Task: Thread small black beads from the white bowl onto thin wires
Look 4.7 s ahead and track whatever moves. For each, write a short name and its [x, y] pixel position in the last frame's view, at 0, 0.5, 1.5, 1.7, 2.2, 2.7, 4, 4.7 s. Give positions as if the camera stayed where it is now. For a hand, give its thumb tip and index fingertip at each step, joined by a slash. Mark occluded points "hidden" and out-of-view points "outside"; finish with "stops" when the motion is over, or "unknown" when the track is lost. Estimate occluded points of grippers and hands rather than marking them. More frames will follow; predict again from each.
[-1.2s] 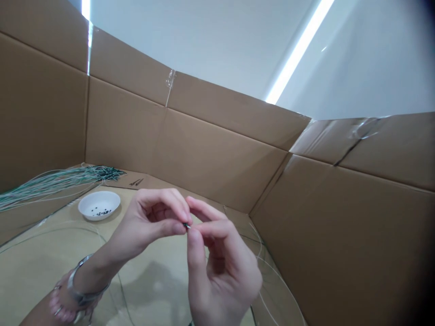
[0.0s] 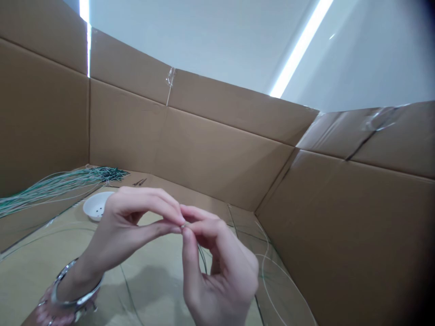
small black bead: [182, 226] [183, 221] [185, 221] [182, 223] [183, 219] [184, 215] [187, 217] [183, 220]
left hand: [178, 224]/[185, 228] [181, 217]/[187, 217] [182, 219]/[188, 221] [181, 219]/[184, 221] [188, 220]/[184, 218] [186, 214]/[181, 215] [190, 220]/[184, 215] [178, 217]/[183, 216]
right hand: [189, 232]/[180, 236] [187, 229]/[183, 232] [188, 230]/[182, 230] [189, 229]/[183, 230] [189, 220]/[186, 227] [188, 220]/[184, 222] [191, 226]/[188, 226] [188, 225]/[183, 228]

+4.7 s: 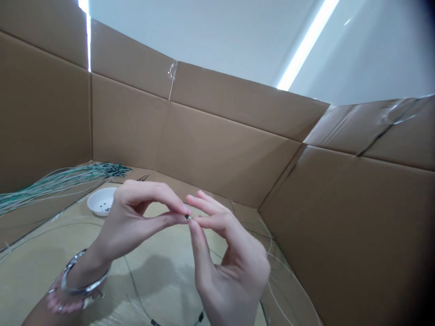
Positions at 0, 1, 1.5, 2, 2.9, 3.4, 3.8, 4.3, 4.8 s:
thin green wire strung with beads: [141, 304] [149, 297] [146, 298] [147, 296] [149, 294] [149, 293] [145, 294] stops
small black bead: [188, 216] [187, 218] [186, 215] [188, 217] [190, 211] [194, 211] [190, 208] stops
left hand: [182, 214]/[188, 213] [183, 215]/[192, 215] [186, 214]/[189, 210] [189, 217]/[190, 213] [194, 214]/[179, 205] [194, 213]/[185, 206] [191, 209]/[182, 204] [191, 207]/[184, 207] [184, 208]/[192, 208]
right hand: [194, 222]/[189, 225] [196, 217]/[191, 225] [197, 223]/[201, 214] [199, 223]/[214, 210] [197, 219]/[194, 223] [199, 215]/[196, 220] [196, 214]/[193, 218] [197, 217]/[193, 219] [200, 212]/[194, 216]

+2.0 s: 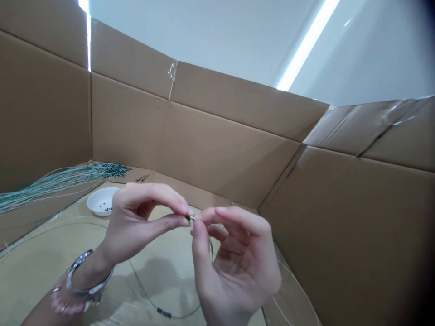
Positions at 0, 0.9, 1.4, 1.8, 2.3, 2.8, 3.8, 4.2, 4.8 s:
small black bead: [188, 217] [190, 212] [194, 211] [190, 209] [191, 210] [191, 208] [193, 210] [190, 210] [192, 206]
left hand: [189, 217]/[191, 214] [195, 215]/[179, 206] [195, 214]/[186, 206] [191, 209]/[183, 204] [191, 208]/[185, 208] [184, 209]/[193, 208] [189, 209]/[190, 206] [189, 208]/[192, 203] [186, 201]/[189, 206]
right hand: [199, 223]/[214, 211] [198, 219]/[194, 223] [199, 216]/[196, 221] [196, 215]/[194, 219] [197, 217]/[193, 219] [201, 213]/[194, 217] [200, 217]/[193, 222] [199, 214]/[193, 218] [192, 209]/[189, 204]

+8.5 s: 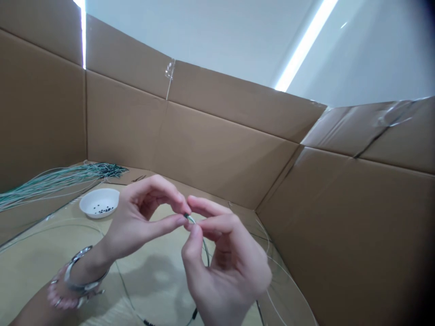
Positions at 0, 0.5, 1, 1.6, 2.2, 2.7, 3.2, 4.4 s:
small black bead: [186, 215] [185, 215] [185, 218] [181, 220] [179, 212] [181, 214] [183, 213] [185, 206]
left hand: [183, 216]/[180, 203] [180, 217]/[179, 203] [179, 219]/[188, 212] [176, 222]/[186, 214] [174, 211]/[173, 204] [174, 213]/[176, 207] [176, 211]/[183, 212] [179, 203]/[174, 203]
right hand: [191, 228]/[190, 234] [192, 227]/[189, 234] [191, 227]/[190, 234] [188, 225]/[181, 231] [189, 224]/[183, 226] [191, 220]/[184, 219] [196, 216]/[186, 218] [191, 210]/[183, 210]

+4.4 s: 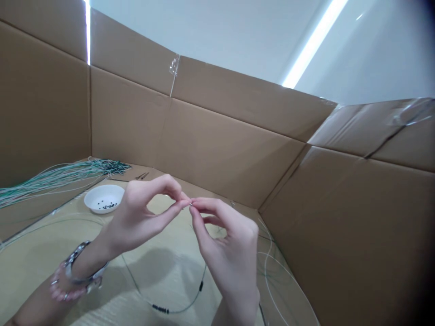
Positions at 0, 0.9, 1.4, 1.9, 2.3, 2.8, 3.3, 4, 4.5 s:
thin green wire strung with beads: [143, 297] [150, 274] [161, 269] [161, 270] [150, 285] [146, 291] [145, 291] [143, 287] [142, 288]
small black bead: hidden [179, 207] [182, 207] [188, 208] [202, 208] [198, 207] [199, 210] [190, 207] [190, 206]
left hand: [184, 201]/[180, 201] [190, 185]/[191, 182] unknown
right hand: [196, 208]/[189, 208] [206, 184]/[204, 191] [210, 187]/[208, 194] [212, 190]/[207, 193] [201, 212]/[201, 213] [198, 218]/[197, 219] [199, 216]/[198, 217] [198, 215]/[190, 217] [199, 217]/[193, 217]

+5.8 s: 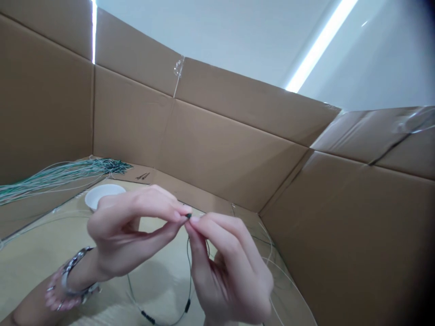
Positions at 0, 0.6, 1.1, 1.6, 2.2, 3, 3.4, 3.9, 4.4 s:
thin green wire strung with beads: [135, 303] [132, 303] [138, 300] [143, 297] [140, 299] [136, 304] [137, 300] [135, 303] [138, 300]
small black bead: [188, 216] [189, 207] [188, 215] [190, 215] [192, 217] [192, 212] [191, 212] [193, 212] [192, 217]
left hand: [179, 218]/[184, 218] [185, 207]/[175, 217] [183, 213]/[171, 226] [181, 214]/[171, 228] [183, 216]/[177, 232] [183, 216]/[189, 230] [185, 212]/[190, 215] [187, 212]/[196, 212] [187, 215]/[197, 217]
right hand: [193, 220]/[188, 222] [193, 215]/[187, 216] [199, 222]/[193, 221] [202, 219]/[194, 221] [205, 226]/[238, 210] [203, 223]/[224, 208] [204, 220]/[250, 204] [206, 221]/[269, 191] [206, 221]/[267, 194]

